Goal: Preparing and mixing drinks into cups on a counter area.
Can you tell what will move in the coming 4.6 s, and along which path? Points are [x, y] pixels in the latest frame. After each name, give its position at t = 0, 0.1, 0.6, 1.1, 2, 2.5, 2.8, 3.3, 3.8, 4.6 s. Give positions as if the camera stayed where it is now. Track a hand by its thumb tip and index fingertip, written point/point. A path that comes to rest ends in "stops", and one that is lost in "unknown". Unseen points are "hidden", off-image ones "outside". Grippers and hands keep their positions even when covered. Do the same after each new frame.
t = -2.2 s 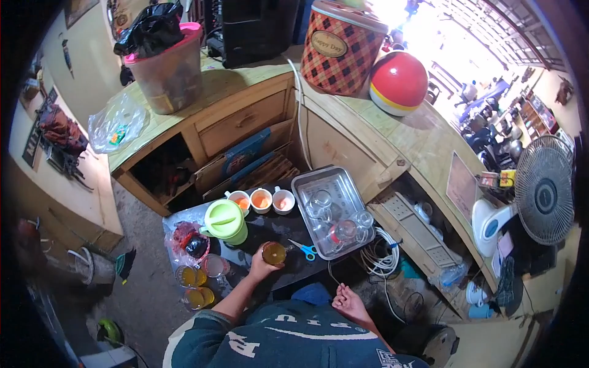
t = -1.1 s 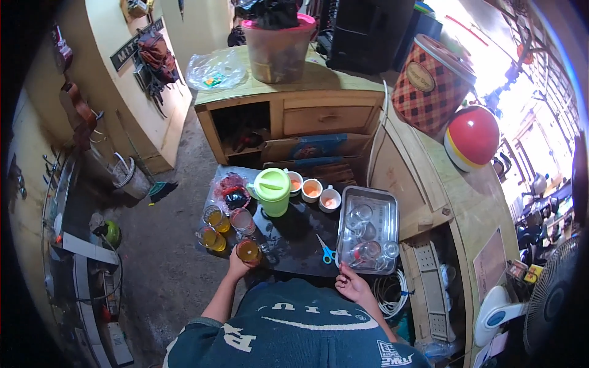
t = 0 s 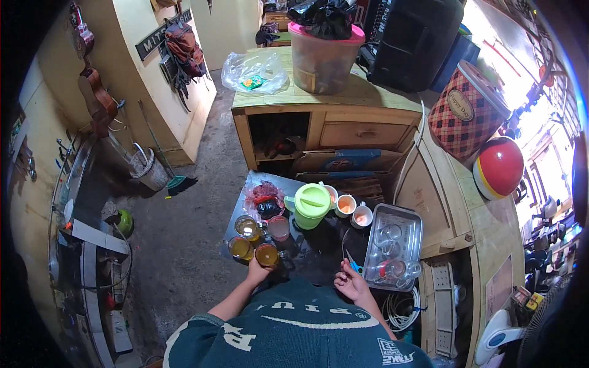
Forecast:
metal spoon: [344, 248] [346, 249] [358, 260] [411, 288] [402, 298] [405, 300] [406, 295] [404, 291] [405, 296] [400, 297]
glass mug with red label: [393, 270] [393, 270] [393, 270] [393, 269] [389, 272] [389, 273] [367, 261] [346, 263] [333, 250] [335, 249]
left hand: [276, 265]/[265, 249] [276, 266]/[264, 249] [286, 280]/[282, 271] [379, 277]/[388, 254] [378, 286]/[392, 267] [385, 280]/[389, 259] [349, 249]/[359, 260] [325, 257]/[348, 263] [338, 263]/[330, 241] [338, 258]/[327, 238]
right hand: [346, 265]/[346, 258] [347, 265]/[347, 259] [367, 275]/[363, 270] [403, 305]/[405, 296] [394, 307]/[397, 303] [403, 303]/[399, 304] [402, 297]/[398, 302] [399, 293]/[396, 299] [400, 298]/[397, 303] [396, 298]/[392, 303]

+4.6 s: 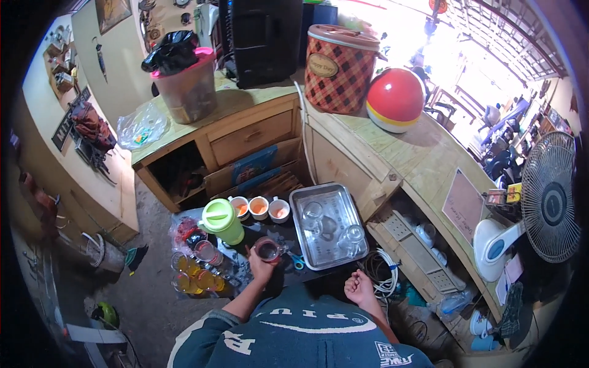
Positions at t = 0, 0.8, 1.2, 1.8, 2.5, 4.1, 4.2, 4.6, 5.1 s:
metal spoon: [361, 265] [331, 275] [320, 294] [318, 300] [351, 265] [311, 242] [311, 242] [313, 244] [318, 244]
glass mug with red label: [268, 250] [282, 258] stops
plastic pouch of dark syrup: [195, 238] [195, 238] [203, 238] [203, 237] [187, 216] [275, 230] [275, 230] [283, 232] [285, 227]
left hand: [279, 258]/[260, 244] [183, 234]/[180, 227] [204, 249]/[198, 238] [204, 245]/[196, 240] [190, 222]/[192, 208] [290, 238]/[265, 217] [291, 239]/[266, 217] [298, 241]/[274, 219] [299, 237]/[278, 214]
right hand: [357, 268]/[355, 274] [335, 274]/[327, 279] [327, 289]/[318, 292] [326, 294]/[318, 298] [351, 269]/[338, 272] [315, 257]/[308, 268] [315, 258]/[308, 268] [315, 261]/[309, 271] [319, 262]/[315, 272]

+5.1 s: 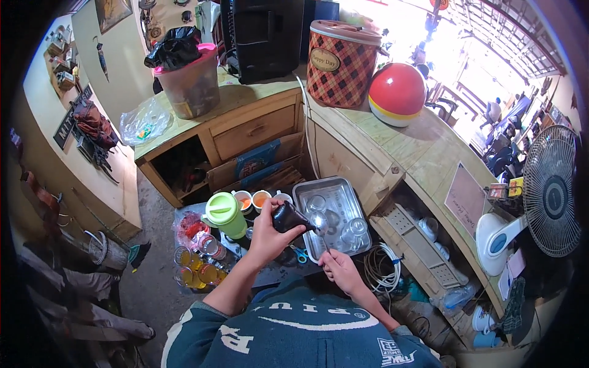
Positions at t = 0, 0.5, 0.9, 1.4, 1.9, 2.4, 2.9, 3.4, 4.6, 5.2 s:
left hand: [303, 228]/[282, 204] [302, 223]/[279, 202] [303, 227]/[282, 206] [302, 223]/[281, 202] [303, 224]/[284, 203] [308, 229]/[285, 200] [311, 231]/[294, 203] [312, 227]/[299, 201] [304, 219]/[289, 195] [305, 220]/[290, 197]

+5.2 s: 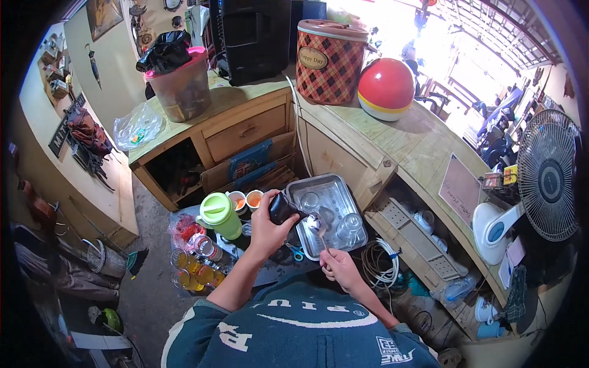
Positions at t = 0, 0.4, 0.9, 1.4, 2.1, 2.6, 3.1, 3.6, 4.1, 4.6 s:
metal spoon: [320, 236] [327, 232] [327, 232] [318, 234] [271, 236] [262, 216] [275, 228] [298, 246] [325, 257] [342, 255]
glass mug with red label: [281, 251] [281, 251] [281, 251] [281, 251] [281, 251] [281, 251] [279, 252] [282, 251] [299, 248] [300, 245]
plastic pouch of dark syrup: [283, 210] [290, 212] [289, 212] [276, 216] [201, 235] [190, 230] [193, 236] stops
left hand: [297, 216]/[281, 193] [303, 219]/[284, 195] [303, 221]/[285, 195] [288, 222]/[270, 200] [205, 229]/[194, 228] [189, 226]/[179, 219] [274, 262]/[250, 238] [283, 255]/[268, 233] [307, 253]/[283, 225] [307, 251]/[294, 227]
right hand: [322, 251]/[322, 264] [326, 248]/[325, 261] [324, 249]/[324, 261] [318, 253]/[318, 263] [276, 252]/[278, 258] [264, 232]/[266, 236] [287, 239]/[286, 237] [313, 247]/[308, 245] [327, 257]/[326, 254] [332, 257]/[334, 254]

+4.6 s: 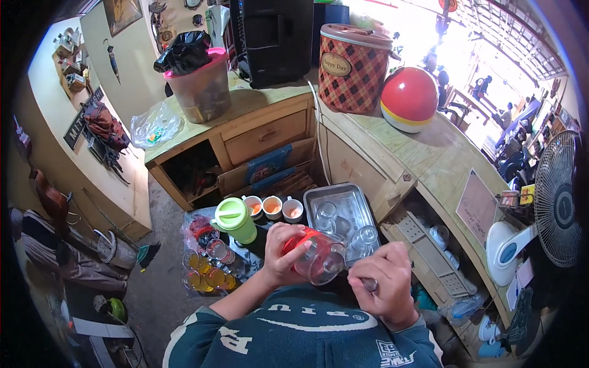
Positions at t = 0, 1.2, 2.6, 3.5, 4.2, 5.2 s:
metal spoon: [357, 276] [349, 257] [369, 286] [359, 282] [361, 256] [344, 281]
glass mug with red label: [315, 256] [330, 267] [328, 250] [330, 254] [326, 259] [326, 279]
left hand: [321, 266]/[311, 243] [304, 296]/[346, 241] [329, 282]/[332, 234] [328, 284]/[335, 236] [319, 292]/[331, 231] [293, 300]/[343, 259]
right hand: [347, 277]/[349, 275] [368, 254]/[367, 251] [398, 269]/[379, 274] [371, 295]/[376, 285] [358, 262]/[371, 253] [346, 286]/[345, 272]

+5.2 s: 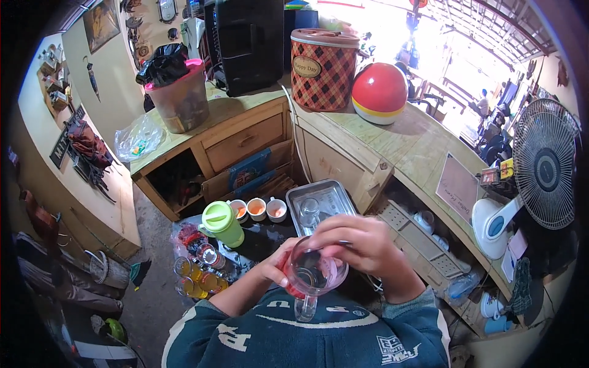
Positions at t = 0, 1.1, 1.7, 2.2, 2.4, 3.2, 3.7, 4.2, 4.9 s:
metal spoon: [322, 252] [342, 267] [343, 254] [341, 254] [332, 248] [321, 244] [315, 249] [351, 221] [356, 250]
glass mug with red label: [314, 270] [312, 254] [311, 239] [312, 243] [312, 244] [307, 256] [309, 268] [286, 238] [265, 256]
left hand: [281, 284]/[324, 242] [307, 279]/[311, 226] [314, 260]/[306, 219] [315, 264]/[307, 219] [315, 268]/[307, 220] [279, 271]/[316, 223] [271, 271]/[326, 245] [294, 258]/[279, 217] [279, 264]/[249, 246]
right hand: [325, 258]/[322, 243] [351, 271]/[344, 265] [381, 245]/[353, 234] [365, 256]/[359, 254] [345, 253]/[343, 245] [334, 251]/[327, 239] [330, 244]/[323, 235] [379, 206]/[376, 205] [377, 240]/[374, 239]

